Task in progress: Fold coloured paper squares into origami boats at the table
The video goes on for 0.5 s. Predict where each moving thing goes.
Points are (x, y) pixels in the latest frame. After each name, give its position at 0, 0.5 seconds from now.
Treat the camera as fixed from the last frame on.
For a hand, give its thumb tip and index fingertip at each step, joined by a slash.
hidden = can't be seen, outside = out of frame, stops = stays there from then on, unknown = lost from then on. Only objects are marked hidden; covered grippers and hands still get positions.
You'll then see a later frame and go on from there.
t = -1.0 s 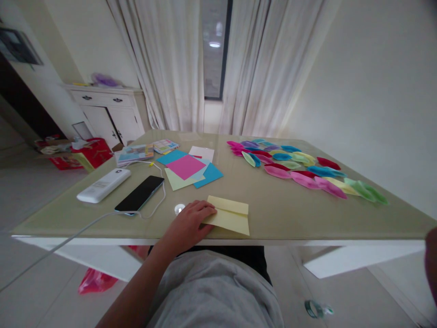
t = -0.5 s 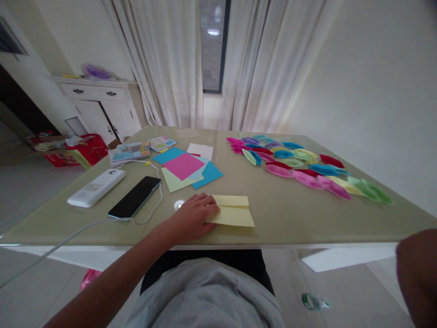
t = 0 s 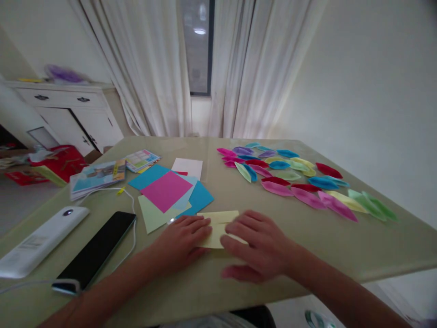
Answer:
left hand: (205, 248)/(213, 232) (201, 227)/(210, 223)
right hand: (224, 271)/(223, 246) (224, 230)/(228, 234)

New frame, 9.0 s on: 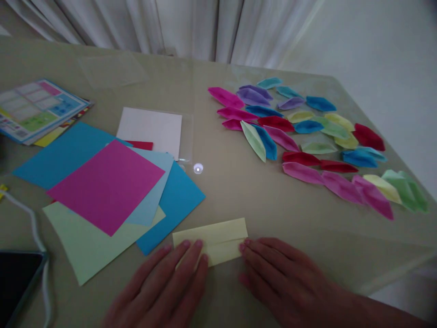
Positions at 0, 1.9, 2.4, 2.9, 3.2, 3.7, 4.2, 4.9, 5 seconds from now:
pale yellow origami paper square: (210, 243) (213, 284) (211, 276) (216, 229) (203, 227) (201, 220) (198, 216) (204, 214) (204, 211)
right hand: (248, 279)/(243, 277) (212, 270)/(212, 254) (204, 264)/(200, 266) (238, 206)/(232, 209) (222, 229)/(222, 208) (228, 220)/(220, 220) (218, 224)/(215, 205) (220, 228)/(212, 225) (215, 239)/(207, 236)

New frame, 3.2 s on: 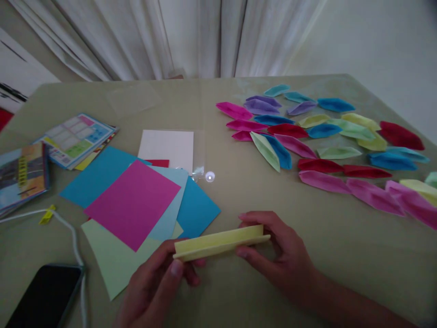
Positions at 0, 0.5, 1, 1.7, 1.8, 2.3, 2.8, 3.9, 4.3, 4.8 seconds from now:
pale yellow origami paper square: (221, 243) (218, 235) (215, 231) (221, 229) stops
left hand: (182, 257)/(193, 251) (184, 266)/(188, 243) (193, 261)/(194, 247) (203, 280)/(220, 262) (202, 281)/(221, 259) (210, 294)/(220, 276) (209, 292)/(221, 271) (201, 292)/(223, 269) (208, 292)/(224, 273) (212, 300)/(225, 271)
right hand: (240, 246)/(239, 224) (246, 236)/(237, 236) (235, 239)/(231, 219) (239, 245)/(230, 242) (234, 256)/(226, 253) (234, 257)/(234, 260) (234, 252)/(237, 257) (236, 250)/(237, 257) (235, 248)/(235, 256) (244, 290)/(226, 267)

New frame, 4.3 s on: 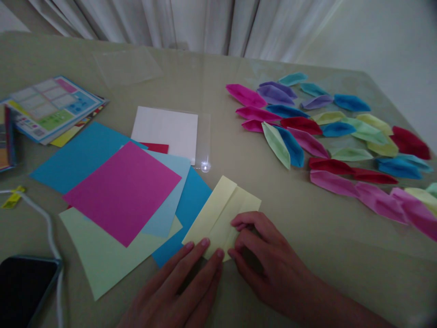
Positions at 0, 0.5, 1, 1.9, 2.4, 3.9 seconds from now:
pale yellow origami paper square: (222, 220) (222, 223) (222, 222) (222, 225) (219, 224) (214, 226)
left hand: (207, 294)/(223, 273) (212, 303)/(225, 271) (199, 292)/(224, 270) (190, 258)/(205, 238) (205, 283)/(212, 262) (191, 298)/(207, 278)
right hand: (237, 247)/(238, 256) (248, 294)/(227, 267) (244, 279)/(235, 267) (233, 277)/(237, 248) (242, 244)/(247, 238) (227, 297)/(213, 285)

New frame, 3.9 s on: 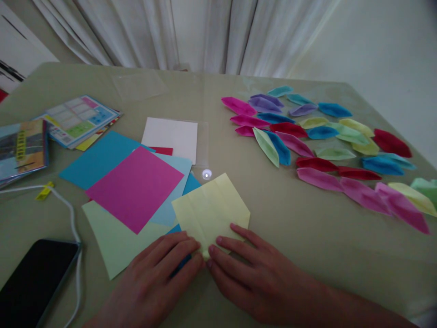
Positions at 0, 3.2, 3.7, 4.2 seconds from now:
right hand: (222, 278)/(211, 269) (227, 275)/(219, 268) (230, 288)/(213, 267) (227, 290)/(216, 273)

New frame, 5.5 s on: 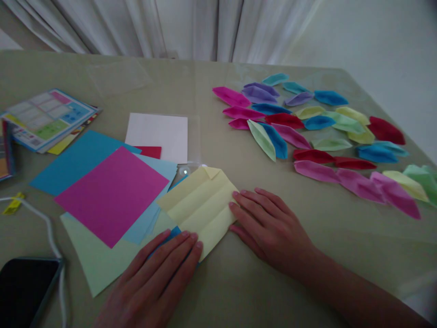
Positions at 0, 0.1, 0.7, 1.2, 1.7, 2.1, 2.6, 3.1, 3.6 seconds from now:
left hand: (169, 274)/(201, 251) (168, 269)/(200, 247) (173, 272)/(206, 253) (178, 271)/(211, 257) (171, 274)/(207, 258) (170, 277)/(208, 257) unknown
right hand: (233, 224)/(230, 207) (234, 222)/(230, 206) (228, 254)/(216, 247) (223, 243)/(222, 245) (226, 237)/(225, 241) (226, 236)/(225, 241) (226, 235)/(223, 240) (226, 258)/(219, 244) (230, 275)/(214, 249)

